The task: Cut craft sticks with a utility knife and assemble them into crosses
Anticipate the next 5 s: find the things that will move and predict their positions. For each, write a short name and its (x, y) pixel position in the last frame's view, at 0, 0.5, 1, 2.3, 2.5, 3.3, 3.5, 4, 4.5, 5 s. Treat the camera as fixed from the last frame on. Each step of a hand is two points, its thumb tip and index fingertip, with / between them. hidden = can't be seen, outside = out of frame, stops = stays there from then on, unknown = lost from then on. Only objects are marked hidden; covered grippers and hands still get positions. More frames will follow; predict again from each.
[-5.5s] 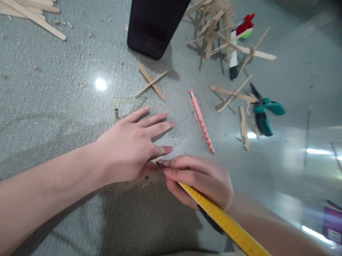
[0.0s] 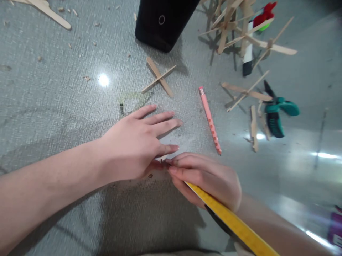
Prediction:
yellow and black utility knife: (222, 214) (228, 213) (265, 189) (277, 192) (281, 192) (287, 190) (287, 190) (270, 190) (260, 195) (255, 193)
wooden craft stick: (160, 161) (159, 161) (155, 169) (166, 161) (165, 159) (169, 155) (170, 156) (168, 165) stops
left hand: (162, 164)/(177, 151) (160, 164)/(177, 151) (166, 164)/(171, 147) (162, 154)/(158, 158) (163, 151)/(159, 156) (163, 153)/(161, 154) (164, 152)/(162, 154) (159, 161)/(158, 167) (161, 161)/(156, 168) (160, 160)/(152, 167)
right hand: (172, 170)/(168, 180) (174, 171)/(169, 177) (190, 163)/(194, 163) (196, 163)/(199, 166) (198, 164)/(202, 166) (203, 161)/(209, 166) (203, 161)/(208, 165) (191, 170)/(195, 173) (187, 175)/(184, 175) (186, 173)/(183, 175)

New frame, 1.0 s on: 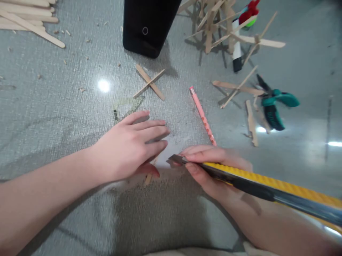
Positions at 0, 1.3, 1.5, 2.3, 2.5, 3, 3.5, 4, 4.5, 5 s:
yellow and black utility knife: (251, 183) (263, 186) (266, 186) (273, 184) (273, 184) (258, 185) (249, 190) (244, 188) (241, 196) (242, 195)
wooden craft stick: (152, 170) (161, 162) (161, 160) (164, 156) (165, 156) (164, 165) stops
left hand: (162, 164)/(166, 148) (157, 155)/(154, 160) (157, 152)/(154, 157) (158, 154)/(156, 155) (158, 153)/(157, 156) (154, 162)/(154, 168) (156, 162)/(153, 169) (155, 161)/(148, 169) (158, 158)/(142, 167) (161, 159)/(143, 169)
right hand: (184, 163)/(185, 163) (189, 162)/(190, 165) (191, 163)/(192, 165) (195, 160)/(198, 164) (194, 160)/(198, 164) (184, 169)/(186, 172) (180, 174)/(177, 174) (180, 172)/(176, 175) (179, 174)/(172, 179) (176, 173)/(172, 176)

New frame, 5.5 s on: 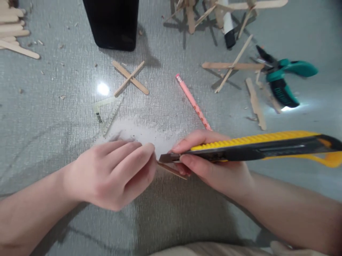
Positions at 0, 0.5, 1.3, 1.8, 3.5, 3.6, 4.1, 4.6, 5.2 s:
yellow and black utility knife: (251, 148) (259, 154) (230, 135) (229, 132) (240, 145) (240, 151) (210, 168) (204, 166) (196, 175)
wooden craft stick: (161, 165) (160, 170) (167, 165) (173, 160) (148, 138) (149, 138) (148, 136) (146, 138) (146, 139)
left hand: (151, 162)/(152, 158) (143, 170)/(143, 178) (154, 162)/(142, 177) (153, 158)/(157, 164) (142, 144)/(141, 142) (142, 148)/(143, 145) (140, 158)/(145, 149) (143, 166)/(150, 154) (144, 169)/(152, 153)
right hand: (177, 156)/(176, 155) (172, 164)/(172, 165) (175, 151)/(180, 151) (176, 137)/(188, 145) (183, 139)/(182, 138) (178, 142)/(177, 140) (164, 149)/(154, 144) (162, 146)/(152, 143) (160, 151)/(149, 147)

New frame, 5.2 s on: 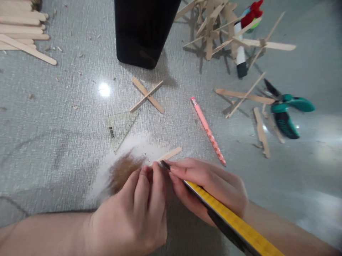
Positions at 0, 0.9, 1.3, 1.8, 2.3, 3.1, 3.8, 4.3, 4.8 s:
yellow and black utility knife: (224, 215) (213, 215) (222, 214) (220, 214) (220, 217) (215, 221) (220, 215) (222, 218) (281, 199)
left hand: (159, 196)/(165, 175) (162, 190)/(167, 177) (161, 192)/(167, 176) (160, 192)/(167, 175) (160, 188)/(167, 175) (160, 187)/(168, 174) (160, 190)/(168, 176) (160, 189)/(168, 176) (157, 186)/(161, 179)
right hand: (176, 175)/(169, 174) (174, 176)/(166, 177) (177, 174)/(171, 176) (176, 176)/(169, 175) (175, 176)/(168, 180) (171, 180)/(166, 182) (175, 177)/(167, 178) (177, 178)/(169, 177) (199, 170)/(205, 167)

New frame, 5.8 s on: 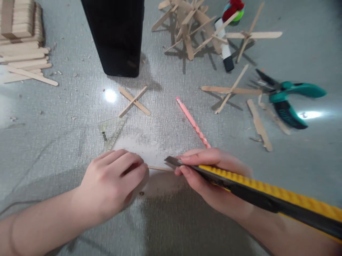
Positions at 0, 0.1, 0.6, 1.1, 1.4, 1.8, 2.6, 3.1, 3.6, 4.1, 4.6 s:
yellow and black utility knife: (251, 191) (250, 191) (252, 189) (224, 203) (221, 201) (225, 205) (216, 204) (212, 204) (211, 204) (205, 214) (210, 206)
left hand: (139, 170)/(148, 170) (140, 171)/(148, 172) (142, 168)/(150, 162) (140, 162)/(149, 168) (138, 163)/(149, 167) (146, 173)/(149, 174) (140, 161)/(145, 174) (140, 161)/(148, 173) (141, 162)/(148, 172) (145, 169)/(146, 174) (145, 167)/(142, 175)
right hand: (181, 167)/(180, 166) (180, 168)/(180, 166) (181, 167)/(181, 165) (166, 174)/(160, 179) (168, 172)/(159, 174) (170, 173)/(161, 175) (166, 173)/(156, 177) (166, 174)/(155, 178) (165, 175)/(153, 177) (162, 180)/(159, 188) (168, 178)/(159, 180)

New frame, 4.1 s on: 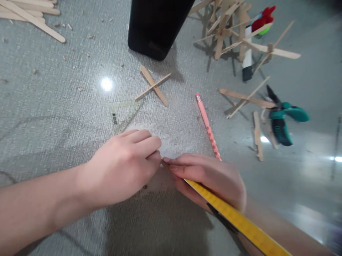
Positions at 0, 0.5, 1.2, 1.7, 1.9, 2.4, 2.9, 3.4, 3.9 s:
yellow and black utility knife: (227, 212) (234, 204) (232, 205) (226, 212) (227, 210) (239, 204) (250, 204) (272, 233) (227, 228)
wooden craft stick: (162, 162) (162, 161) (163, 161) (162, 163) (162, 162) (165, 158) (165, 160) (158, 162) (152, 170)
left hand: (157, 160)/(153, 166) (157, 157)/(148, 167) (156, 158)/(150, 166) (159, 159)/(150, 166) (159, 158)/(150, 167) (153, 157)/(149, 164) (157, 164)/(147, 174) (154, 179)/(161, 163) (152, 181)/(172, 157)
right hand: (173, 174)/(171, 181) (179, 172)/(175, 173) (176, 171)/(170, 171) (174, 173)/(169, 183) (176, 172)/(172, 179) (183, 167)/(178, 163) (183, 166)/(182, 164) (189, 187)/(186, 198) (171, 179)/(160, 184)

